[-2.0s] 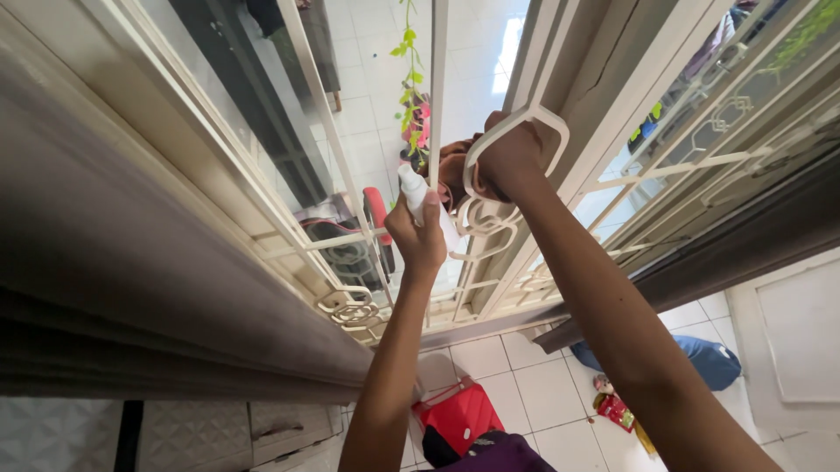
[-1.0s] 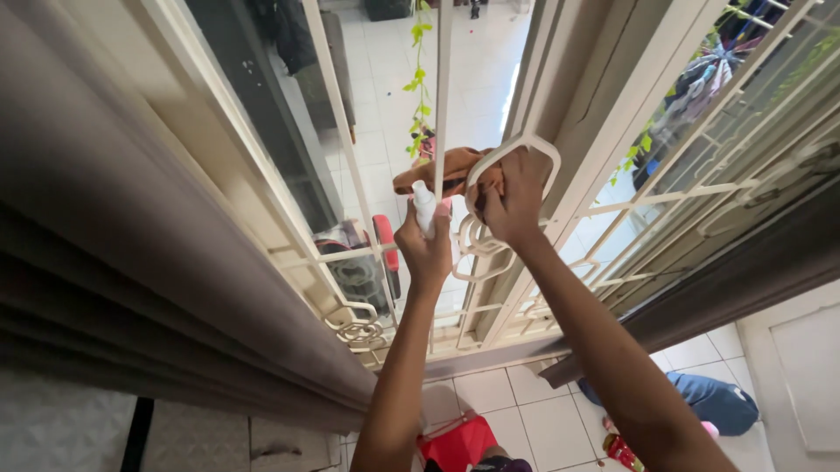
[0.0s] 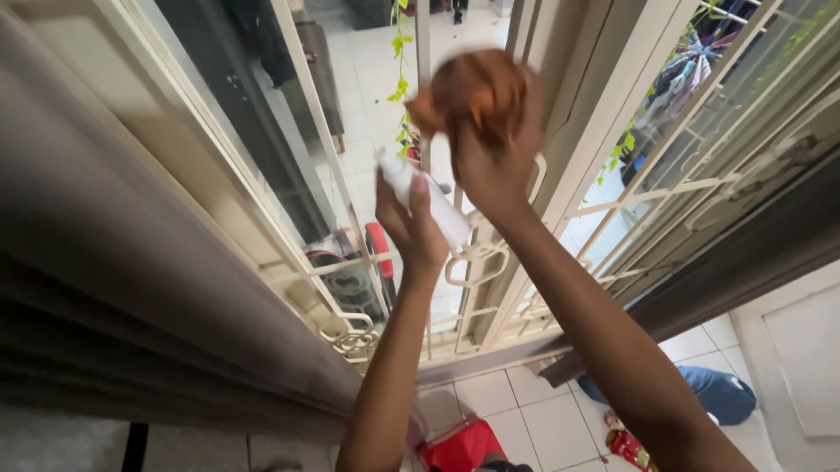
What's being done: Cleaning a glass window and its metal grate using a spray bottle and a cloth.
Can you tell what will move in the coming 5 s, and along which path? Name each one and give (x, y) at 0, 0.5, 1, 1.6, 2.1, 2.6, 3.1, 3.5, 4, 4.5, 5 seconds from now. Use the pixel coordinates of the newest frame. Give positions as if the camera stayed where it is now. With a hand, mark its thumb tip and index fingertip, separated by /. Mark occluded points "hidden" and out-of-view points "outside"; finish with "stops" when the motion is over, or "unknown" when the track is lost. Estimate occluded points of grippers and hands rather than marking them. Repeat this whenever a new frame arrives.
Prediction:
white spray bottle: (428, 202) (426, 184) (428, 181) (434, 185) (437, 188) (468, 187) (430, 203) (440, 207) (464, 165) (479, 158) (491, 142)
orange-brown cloth: (475, 94) (461, 70) (456, 57) (451, 72) (463, 92) (480, 132) (461, 170) (471, 208) (470, 262) (412, 231) (400, 192)
left hand: (422, 182)/(415, 161) (412, 159)/(430, 153) (417, 160)/(431, 152) (425, 166)/(437, 158) (430, 170)/(440, 165) (484, 175)/(452, 153) (450, 198)/(431, 183) (395, 194)/(444, 166) (483, 220)/(458, 202) (424, 230)/(392, 216) (399, 188)/(368, 147)
right hand: (462, 119)/(496, 72) (437, 58)/(449, 16) (444, 55)/(459, 5) (427, 66)/(451, 27) (462, 90)/(480, 52) (489, 159)/(507, 127) (480, 193)/(475, 142) (432, 195)/(429, 169) (501, 112)/(448, 140) (532, 93)/(474, 154) (463, 118)/(482, 135)

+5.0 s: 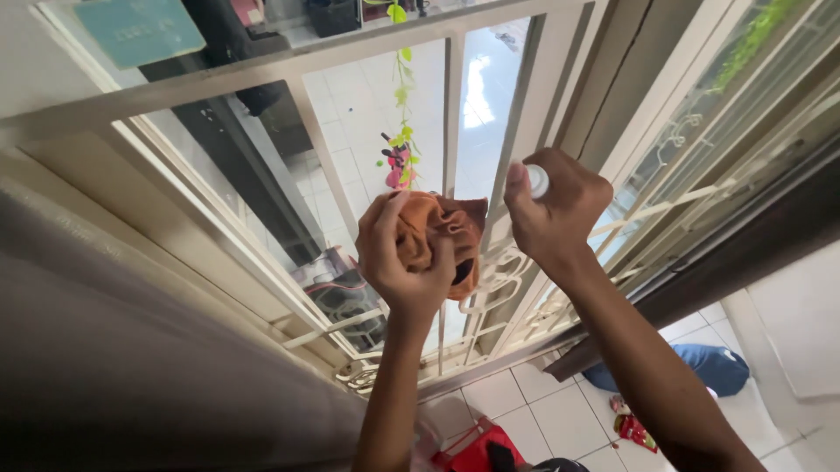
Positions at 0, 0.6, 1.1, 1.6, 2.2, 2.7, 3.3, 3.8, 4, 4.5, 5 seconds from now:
white spray bottle: (533, 182) (489, 201) (408, 245) (404, 253) (477, 229) (530, 185) (460, 164) (454, 114) (445, 111) (442, 132) (458, 137)
orange-brown cloth: (438, 239) (427, 266) (365, 313) (403, 307) (476, 281) (535, 227) (532, 110) (533, 32) outside (444, 37) (493, 11)
left hand: (433, 232)/(403, 195) (418, 255)/(394, 223) (346, 305)/(317, 277) (373, 299)/(370, 259) (467, 236)/(442, 211) (490, 200)/(478, 164) (470, 134)/(455, 125) (501, 111)/(459, 94) (502, 110)/(465, 100) (484, 115)/(475, 119) (501, 132)/(486, 126)
right hand: (507, 163)/(518, 171) (459, 180)/(476, 183) (370, 240)/(391, 225) (420, 253)/(395, 243) (540, 291)/(535, 186) (518, 228)/(574, 156) (529, 150)/(548, 81) (491, 75)/(555, 8) (492, 28)/outside (434, 29)/outside (461, 12)/outside

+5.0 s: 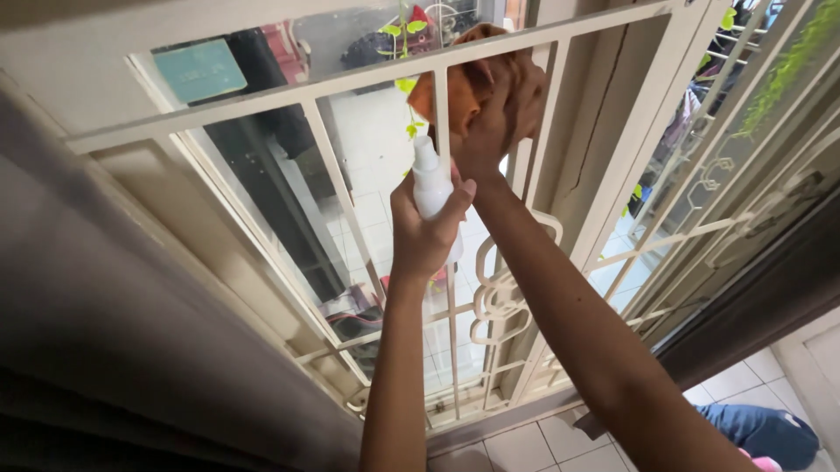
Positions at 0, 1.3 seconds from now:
white spray bottle: (434, 191) (446, 238)
left hand: (473, 186)/(460, 181) (471, 234)/(466, 217)
right hand: (434, 89)/(483, 53) (450, 116)/(461, 88)

